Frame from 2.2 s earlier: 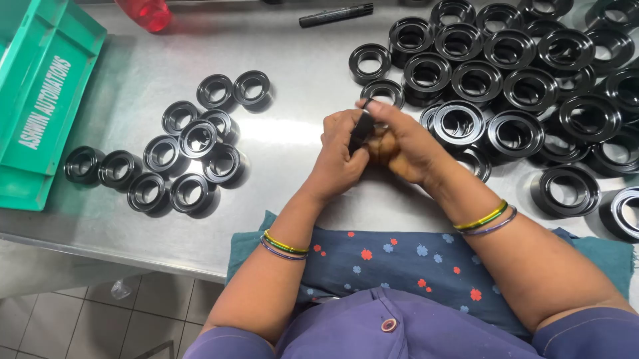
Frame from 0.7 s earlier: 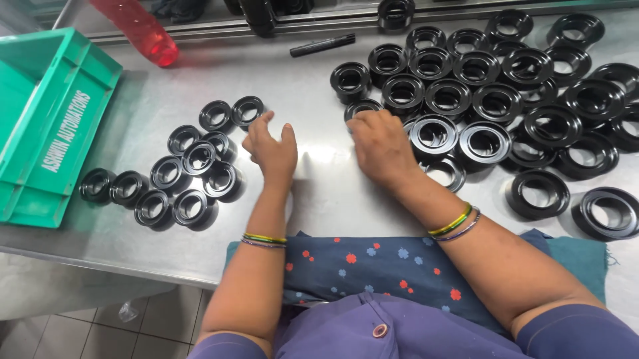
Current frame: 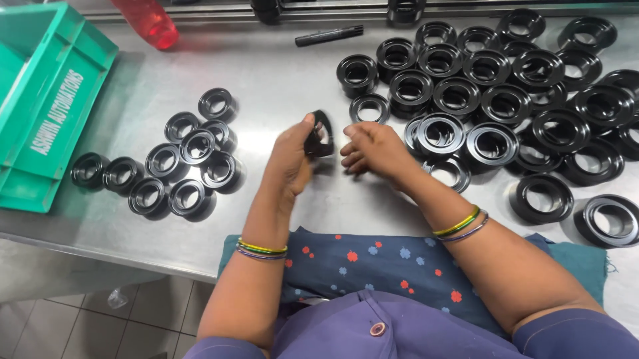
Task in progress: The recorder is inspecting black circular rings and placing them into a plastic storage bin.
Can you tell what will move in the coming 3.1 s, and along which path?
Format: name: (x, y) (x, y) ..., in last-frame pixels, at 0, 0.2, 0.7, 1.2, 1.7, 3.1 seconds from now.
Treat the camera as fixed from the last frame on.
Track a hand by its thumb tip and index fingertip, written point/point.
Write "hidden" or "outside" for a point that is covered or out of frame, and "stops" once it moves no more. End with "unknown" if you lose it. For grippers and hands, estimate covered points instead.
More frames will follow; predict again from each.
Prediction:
black metal ring: (318, 135) (334, 135) (344, 144) (351, 139) (340, 138) (360, 108)
left hand: (309, 118)/(317, 124) (351, 156)/(352, 136) (350, 166)/(356, 135) (351, 165)/(358, 131) (350, 160)/(353, 144) (297, 128)/(305, 115)
right hand: (349, 130)/(345, 137) (356, 118)/(336, 135) (354, 124)/(343, 120) (364, 117)/(346, 134) (359, 120)/(346, 116) (364, 134)/(351, 120)

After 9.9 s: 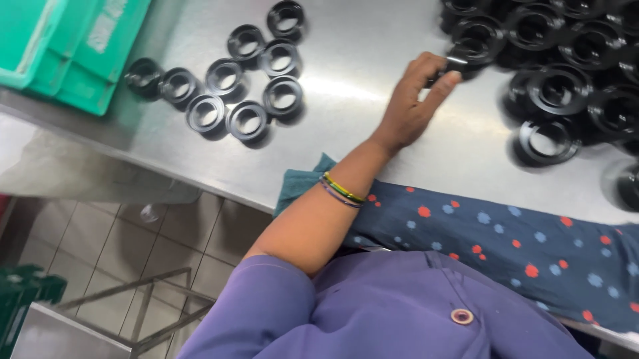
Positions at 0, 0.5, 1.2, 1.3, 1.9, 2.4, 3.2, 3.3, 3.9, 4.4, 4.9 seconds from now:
black metal ring: (454, 66) (439, 65) (441, 61) (443, 63) (442, 68) (447, 74) (431, 69) (436, 63) (420, 58) (414, 52) (441, 66)
left hand: (454, 81)/(453, 75) (447, 70)/(447, 77) (449, 62)/(449, 76) (450, 62)/(449, 77) (449, 67)/(447, 80) (444, 75)/(443, 90) (438, 69)/(440, 74) (443, 67)/(443, 74) (423, 56)/(431, 59) (424, 79)/(428, 53) (438, 91)/(452, 57)

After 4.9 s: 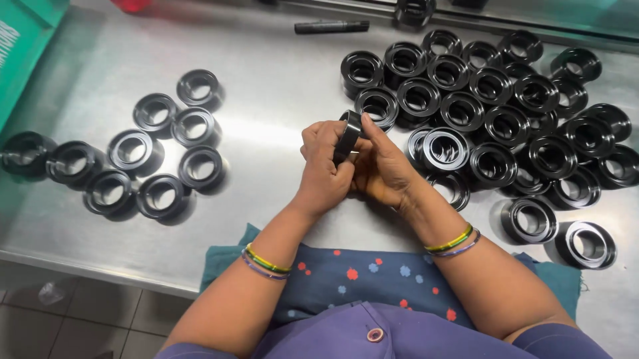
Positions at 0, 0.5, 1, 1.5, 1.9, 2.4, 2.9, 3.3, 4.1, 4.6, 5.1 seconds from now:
black metal ring: (347, 137) (348, 138) (348, 134) (349, 135) (323, 131) (349, 173) (395, 152) stops
black metal ring: (195, 128) (195, 128) (195, 128) (195, 128) (195, 128) (195, 128) (197, 124) (312, 124) (348, 138) (346, 137) (334, 137)
left hand: (347, 160)/(354, 132) (345, 165)/(353, 133) (347, 162)/(357, 134) (351, 154)/(356, 133) (281, 116)/(311, 134) (295, 115)/(308, 124) (230, 135)/(206, 132) (307, 126)/(309, 117) (339, 163)/(350, 132) (341, 165)/(353, 133) (323, 142)/(330, 137)
right hand: (369, 115)/(328, 144) (364, 122)/(342, 127) (363, 138)/(348, 118) (359, 136)/(351, 116) (362, 128)/(340, 129) (347, 192)/(352, 179) (325, 192)/(337, 185) (347, 134)/(328, 147) (359, 138)/(347, 118) (352, 152)/(349, 109) (361, 133)/(347, 126)

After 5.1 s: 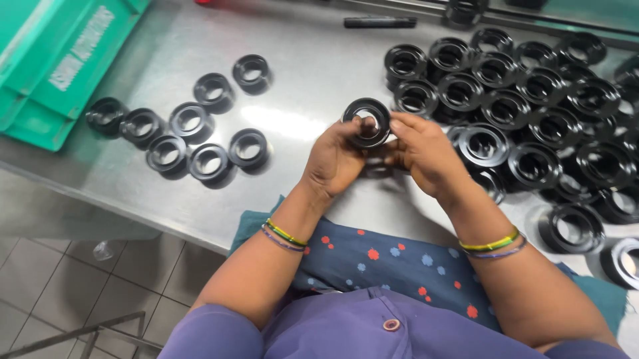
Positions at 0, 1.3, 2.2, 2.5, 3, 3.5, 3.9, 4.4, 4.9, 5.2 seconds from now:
black metal ring: (249, 149) (251, 141) (374, 133) (375, 131) (367, 131) (343, 159) (404, 146) (419, 148) stops
black metal ring: (252, 73) (252, 73) (252, 73) (252, 73) (252, 73) (252, 73) (252, 73) (290, 112) (357, 146) (362, 139)
left hand: (355, 128)/(363, 123) (275, 149)/(257, 145) (377, 158)/(386, 126) (377, 159)/(388, 127) (366, 141)/(371, 130) (324, 102)/(350, 132) (292, 86)/(285, 76) (296, 103)/(294, 106) (358, 168)/(363, 137) (361, 167)/(368, 130)
right hand: (395, 122)/(382, 115) (344, 177)/(341, 166) (395, 114)/(374, 121) (397, 115)/(377, 122) (398, 119)/(385, 117) (372, 167)/(361, 152) (411, 167)/(404, 152) (355, 172)/(354, 169) (380, 124)/(353, 139) (395, 122)/(369, 136)

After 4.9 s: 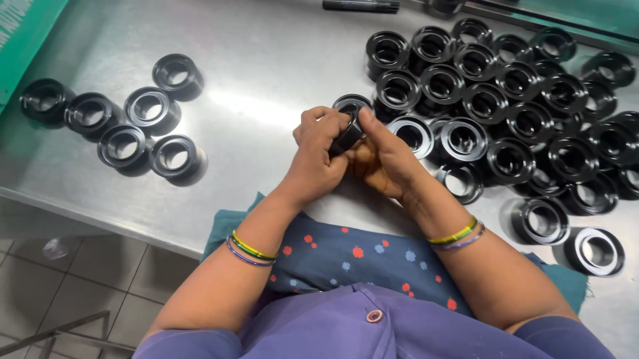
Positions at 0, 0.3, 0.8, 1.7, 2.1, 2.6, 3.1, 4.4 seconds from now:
black metal ring: (347, 130) (352, 123) (356, 120) (339, 111) (355, 116) (351, 102) stops
black metal ring: (177, 75) (177, 75) (177, 75) (177, 75) (177, 75) (218, 92) (318, 152) (317, 171)
left hand: (341, 154)/(349, 121) (344, 153)/(354, 114) (350, 150)/(360, 113) (290, 96)/(324, 117) (269, 84)/(262, 78) (235, 104)/(224, 94) (331, 167)/(331, 135) (360, 146)/(363, 116)
right hand: (368, 108)/(338, 123) (382, 109)/(354, 122) (363, 122)/(355, 101) (374, 115)/(356, 117) (344, 148)/(349, 135) (313, 173)/(315, 163) (339, 128)/(322, 134) (370, 116)/(356, 126)

